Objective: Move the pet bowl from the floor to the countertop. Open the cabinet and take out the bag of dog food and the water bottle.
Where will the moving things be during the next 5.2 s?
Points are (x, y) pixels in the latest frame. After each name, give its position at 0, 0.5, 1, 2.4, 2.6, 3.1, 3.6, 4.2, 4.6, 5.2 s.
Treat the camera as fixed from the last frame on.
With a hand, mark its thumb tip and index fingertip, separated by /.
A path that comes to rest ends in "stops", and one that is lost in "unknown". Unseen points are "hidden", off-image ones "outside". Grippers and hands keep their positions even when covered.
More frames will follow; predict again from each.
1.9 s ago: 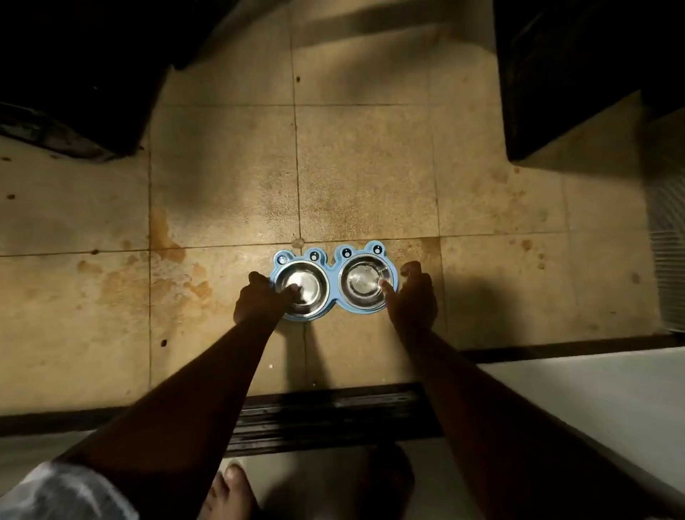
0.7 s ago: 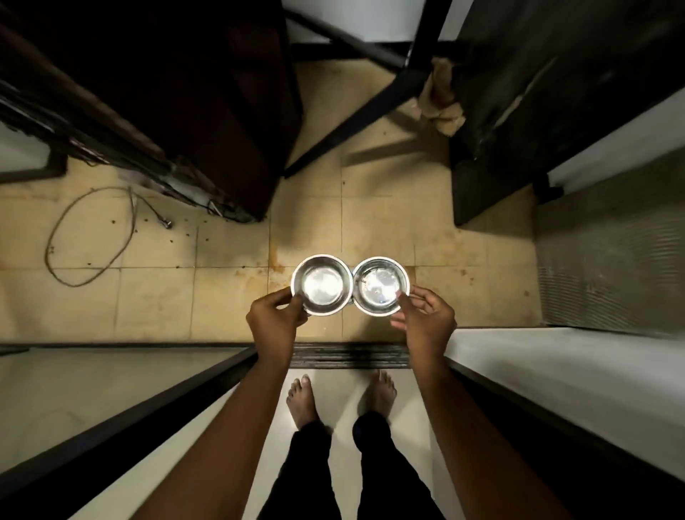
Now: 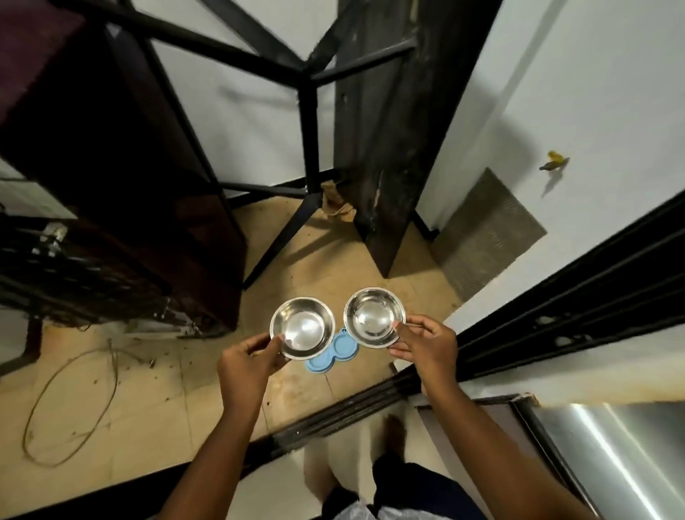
steel pet bowl: (303, 328) (428, 376) (609, 508) (653, 453) (666, 452) stops
steel pet bowl: (375, 317) (502, 417) outside outside outside stops
left hand: (284, 339)/(277, 335) (403, 376)/(403, 370) (593, 507)/(581, 490) (666, 456)/(631, 421) outside/(662, 409) outside unknown
right hand: (398, 325)/(404, 323) (524, 435)/(525, 434) outside outside outside outside unknown

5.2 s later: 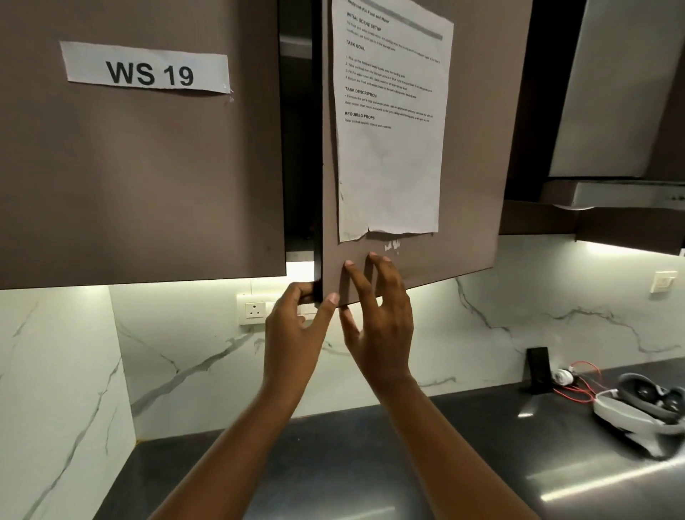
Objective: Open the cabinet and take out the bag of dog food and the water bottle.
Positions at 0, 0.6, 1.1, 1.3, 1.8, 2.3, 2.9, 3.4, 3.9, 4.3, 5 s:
brown cabinet door with paper sheet: (417, 139) (496, 130) (578, 133) (582, 137) (589, 146) (560, 165) stops
black and red dog food bag: hidden (345, 175) (345, 175) (345, 175) (345, 175) (345, 175) (345, 175) (345, 175) (344, 173) (346, 172) (358, 165)
left hand: (335, 297)/(321, 288) (468, 339)/(465, 317) (684, 356)/(678, 295) outside outside (532, 321)/(497, 281) (358, 246)/(342, 224) (350, 217)/(315, 204) (343, 223)/(326, 211) (352, 224)/(331, 211) (356, 233)/(339, 215)
right hand: (339, 302)/(359, 264) (465, 357)/(505, 312) outside outside outside (555, 333)/(594, 286) (401, 248)/(415, 228) (370, 212)/(388, 192) (349, 221)/(367, 192) (354, 222)/(369, 192) (368, 227)/(388, 193)

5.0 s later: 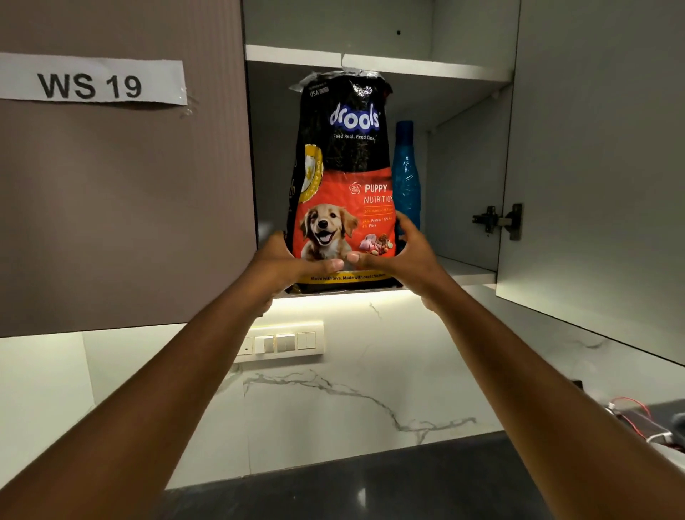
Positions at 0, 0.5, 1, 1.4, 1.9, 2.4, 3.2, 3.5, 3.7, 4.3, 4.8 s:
black and red dog food bag: (342, 182) (347, 224) (374, 364) (345, 506) outside outside stops
left hand: (341, 265)/(323, 242) (345, 329)/(312, 286) (381, 490)/(317, 417) outside outside outside outside outside/(241, 495) (287, 439)/(283, 406) (373, 231)/(357, 213) (382, 206)/(368, 192)
right hand: (357, 256)/(382, 214) (363, 315)/(391, 253) (393, 473)/(411, 369) outside/(378, 482) outside outside outside outside/(368, 501) (360, 440)/(365, 413) (390, 228)/(404, 206) (394, 202)/(430, 173)

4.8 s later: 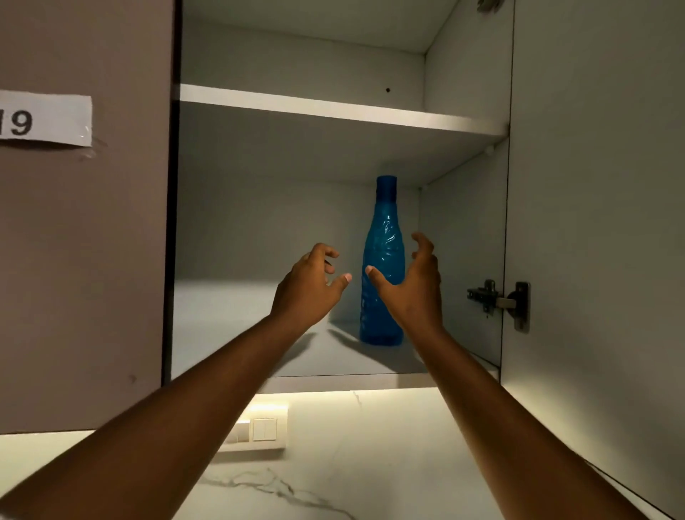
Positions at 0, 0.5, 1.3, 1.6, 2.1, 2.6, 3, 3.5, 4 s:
blue water bottle: (383, 264) (381, 263) (366, 252) (363, 330) outside outside outside outside outside
left hand: (351, 274)/(337, 255) (332, 284)/(317, 267) (317, 316)/(302, 280) (301, 433)/(290, 377) outside outside outside outside outside
right hand: (368, 269)/(414, 235) (359, 276)/(399, 249) (349, 275)/(401, 240) (350, 364)/(414, 310) outside outside outside outside outside

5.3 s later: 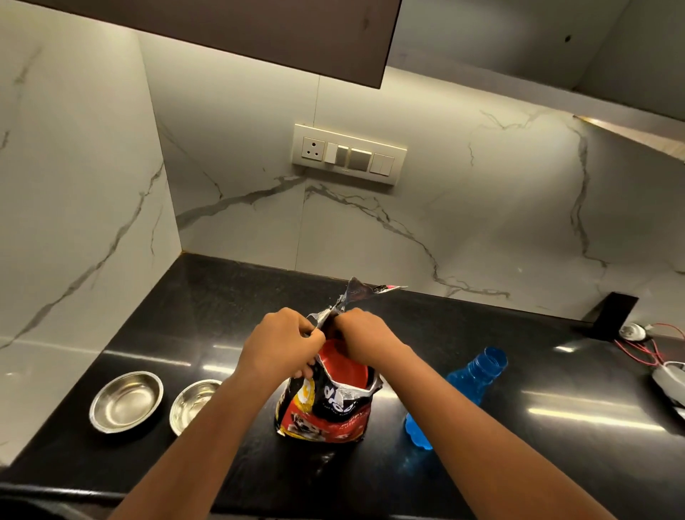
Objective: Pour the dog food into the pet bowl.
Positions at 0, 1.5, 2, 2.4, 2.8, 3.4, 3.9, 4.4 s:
red plastic scoop bowl: (342, 362) (336, 360) (332, 369) (327, 355) (335, 372) (332, 371) (333, 368) (359, 351)
left hand: (317, 333)/(321, 350) (310, 339)/(315, 351) (307, 346)/(317, 356) (303, 348)/(317, 358) (305, 355)/(317, 365) (306, 353)/(322, 350) (305, 353)/(315, 363) (314, 341)/(317, 334)
right hand: (339, 342)/(335, 330) (326, 363)/(342, 342) (319, 365)/(342, 357) (329, 373)/(338, 347) (326, 376)/(344, 350) (324, 373)/(337, 355) (341, 355)/(352, 350) (385, 344)/(378, 347)

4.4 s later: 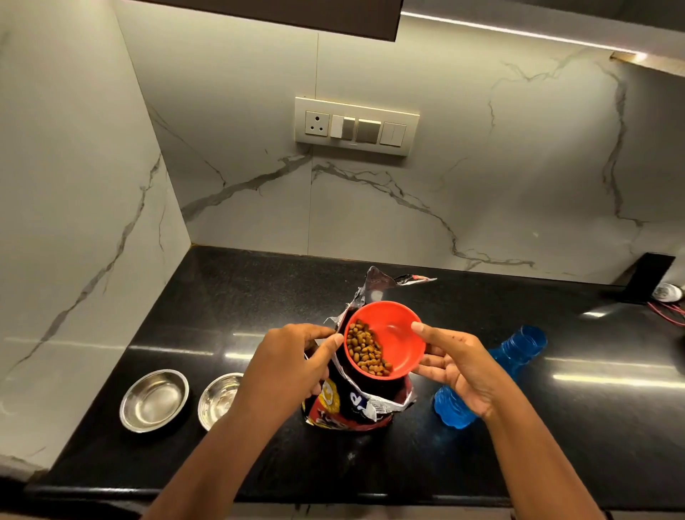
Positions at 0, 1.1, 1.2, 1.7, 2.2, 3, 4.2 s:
red plastic scoop bowl: (385, 340) (230, 318) (191, 338) (155, 361) (165, 367) (116, 366) (287, 279)
left hand: (338, 335)/(340, 326) (127, 349)/(136, 340) (104, 368)/(109, 358) (117, 415)/(104, 405) (127, 413)/(128, 408) (109, 413)/(115, 405) (244, 313)/(241, 292)
right hand: (413, 332)/(405, 334) (264, 314)/(257, 316) (233, 328)/(229, 329) (176, 360)/(192, 355) (176, 365)/(195, 354) (106, 398)/(132, 352) (323, 278)/(329, 268)

